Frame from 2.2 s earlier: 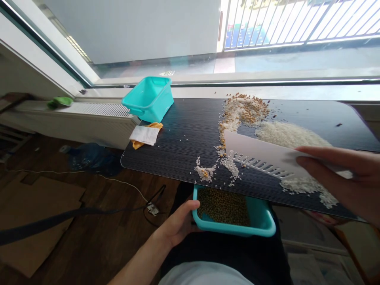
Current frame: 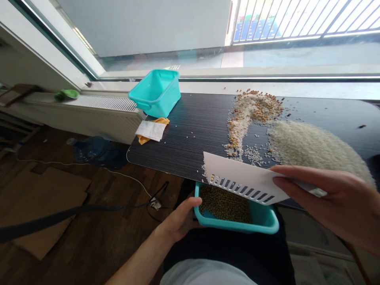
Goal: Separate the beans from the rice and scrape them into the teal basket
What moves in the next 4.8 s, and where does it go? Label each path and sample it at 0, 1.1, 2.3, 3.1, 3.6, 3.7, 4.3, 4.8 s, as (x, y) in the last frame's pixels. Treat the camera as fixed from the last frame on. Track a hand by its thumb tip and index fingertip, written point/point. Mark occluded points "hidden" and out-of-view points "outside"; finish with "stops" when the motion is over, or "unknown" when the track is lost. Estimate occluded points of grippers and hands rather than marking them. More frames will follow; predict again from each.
white slotted plastic scraper: (243, 177) (246, 165) (241, 168) (242, 168) (236, 168) (239, 171) stops
right hand: (278, 178)/(266, 175) (281, 169)/(270, 164) (275, 168)/(264, 165) (276, 169)/(264, 166) (270, 166)/(259, 165) (269, 168)/(259, 166) (269, 168)/(260, 166) (272, 174)/(261, 170)

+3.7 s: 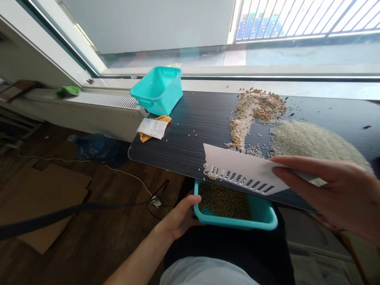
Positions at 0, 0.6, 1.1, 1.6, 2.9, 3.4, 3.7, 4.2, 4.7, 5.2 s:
white slotted plastic scraper: (243, 169) (245, 170) (243, 171) (242, 168) hidden (309, 171) (312, 179) (320, 195) (314, 200) (311, 189)
teal basket with beans: (234, 206) (234, 205) (234, 205) (234, 206) (232, 205) (236, 210) (246, 217) (264, 226) (264, 225) (259, 221)
left hand: (200, 196)/(209, 196) (200, 195)/(210, 196) (200, 195)/(210, 196) (200, 195)/(209, 195) (199, 195)/(209, 194) (202, 198)/(210, 195) (211, 202)/(217, 202) (227, 205)/(233, 208) (227, 205)/(233, 207) (222, 202)/(228, 203)

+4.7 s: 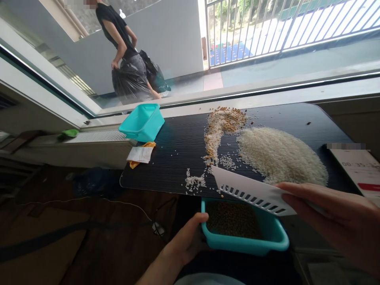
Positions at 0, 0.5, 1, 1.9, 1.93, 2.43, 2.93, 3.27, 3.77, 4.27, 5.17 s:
white slotted plastic scraper: (252, 192) (256, 184) (192, 177) (246, 175) (248, 174) (272, 155) (274, 153) (274, 156) (271, 158) (253, 168) (209, 194)
teal basket with beans: (242, 226) (237, 223) (220, 220) (243, 219) (244, 220) (248, 222) (241, 219) (241, 219) (240, 218) (239, 218) (215, 216)
left hand: (206, 213)/(218, 215) (202, 211)/(213, 212) (190, 212)/(201, 206) (208, 205)/(216, 208) (209, 205)/(217, 208) (212, 204)/(220, 208) (208, 204)/(216, 208) (208, 204)/(215, 208) (207, 203)/(215, 207) (206, 205)/(214, 207) (184, 209)/(196, 208)
right hand: (288, 199)/(275, 189) (286, 191)/(277, 179) (205, 180)/(202, 175) (266, 179)/(262, 174) (268, 179)/(264, 173) (295, 160)/(288, 155) (300, 159)/(300, 150) (300, 159)/(300, 152) (298, 161)/(299, 154) unknown

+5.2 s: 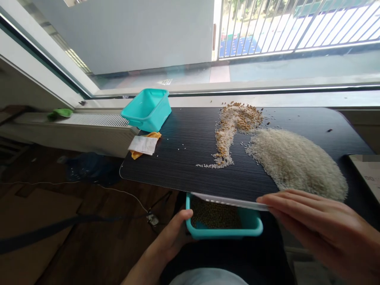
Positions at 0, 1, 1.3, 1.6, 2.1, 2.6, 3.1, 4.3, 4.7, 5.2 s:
white slotted plastic scraper: (232, 201) (247, 170) (245, 172) (248, 178) (253, 177) (242, 147) (243, 157) (243, 173) (239, 168) (240, 176)
teal basket with beans: (223, 219) (231, 217) (232, 218) (233, 218) (236, 220) (234, 219) stops
left hand: (191, 209)/(201, 207) (198, 208)/(207, 206) (199, 208)/(208, 207) stops
right hand: (278, 209)/(258, 201) (283, 180)/(269, 169) (281, 182)/(268, 174) (286, 190)/(271, 181) (296, 193)/(278, 181) (268, 149)/(258, 142) (273, 160)/(261, 153) (280, 180)/(267, 173) (274, 174)/(261, 167) (278, 183)/(265, 175)

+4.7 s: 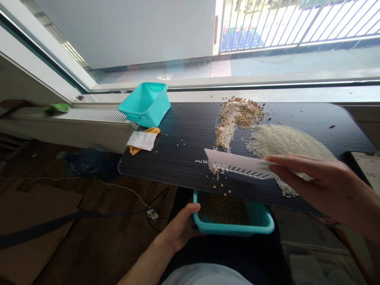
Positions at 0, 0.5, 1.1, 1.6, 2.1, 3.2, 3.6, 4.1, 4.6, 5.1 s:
white slotted plastic scraper: (239, 164) (240, 172) (242, 196) (239, 183) (231, 153) (227, 168) (225, 167) (219, 181) (227, 173) (189, 193)
teal basket with beans: (232, 214) (232, 213) (231, 213) (231, 213) (228, 211) (224, 209) (216, 208) (212, 207) (211, 206) (202, 205)
left hand: (199, 204)/(209, 203) (198, 203)/(209, 203) (198, 203)/(208, 201) (198, 203)/(209, 203) (195, 203)/(203, 202) (192, 202)/(202, 200) (185, 201)/(195, 200) (182, 201)/(192, 200) (181, 201)/(191, 200) (174, 202)/(184, 201)
right hand: (275, 170)/(261, 162) (279, 178)/(265, 170) (289, 206)/(269, 197) (282, 199)/(263, 189) (256, 155)/(248, 149) (258, 172)/(247, 164) (253, 175)/(241, 167) (254, 189)/(240, 181) (253, 181)/(242, 172) (223, 194)/(210, 191)

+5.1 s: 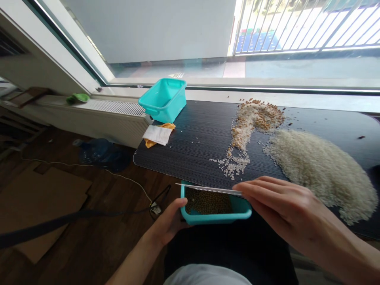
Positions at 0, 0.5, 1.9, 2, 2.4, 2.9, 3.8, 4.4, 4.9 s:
white slotted plastic scraper: (211, 189) (253, 143) (249, 162) (249, 164) (252, 173) (229, 170) (305, 166) (279, 133) (241, 129)
teal basket with beans: (214, 204) (230, 209) (230, 207) (230, 207) (229, 207) (230, 210) (236, 214) (245, 219) hidden
left hand: (187, 198)/(196, 198) (199, 198)/(207, 199) (199, 198)/(207, 196) (200, 198)/(207, 197) (199, 198)/(206, 197) (200, 198)/(207, 197) (206, 198)/(211, 200) (214, 201)/(224, 205) unknown
right hand: (249, 194)/(233, 190) (280, 145)/(269, 139) unknown

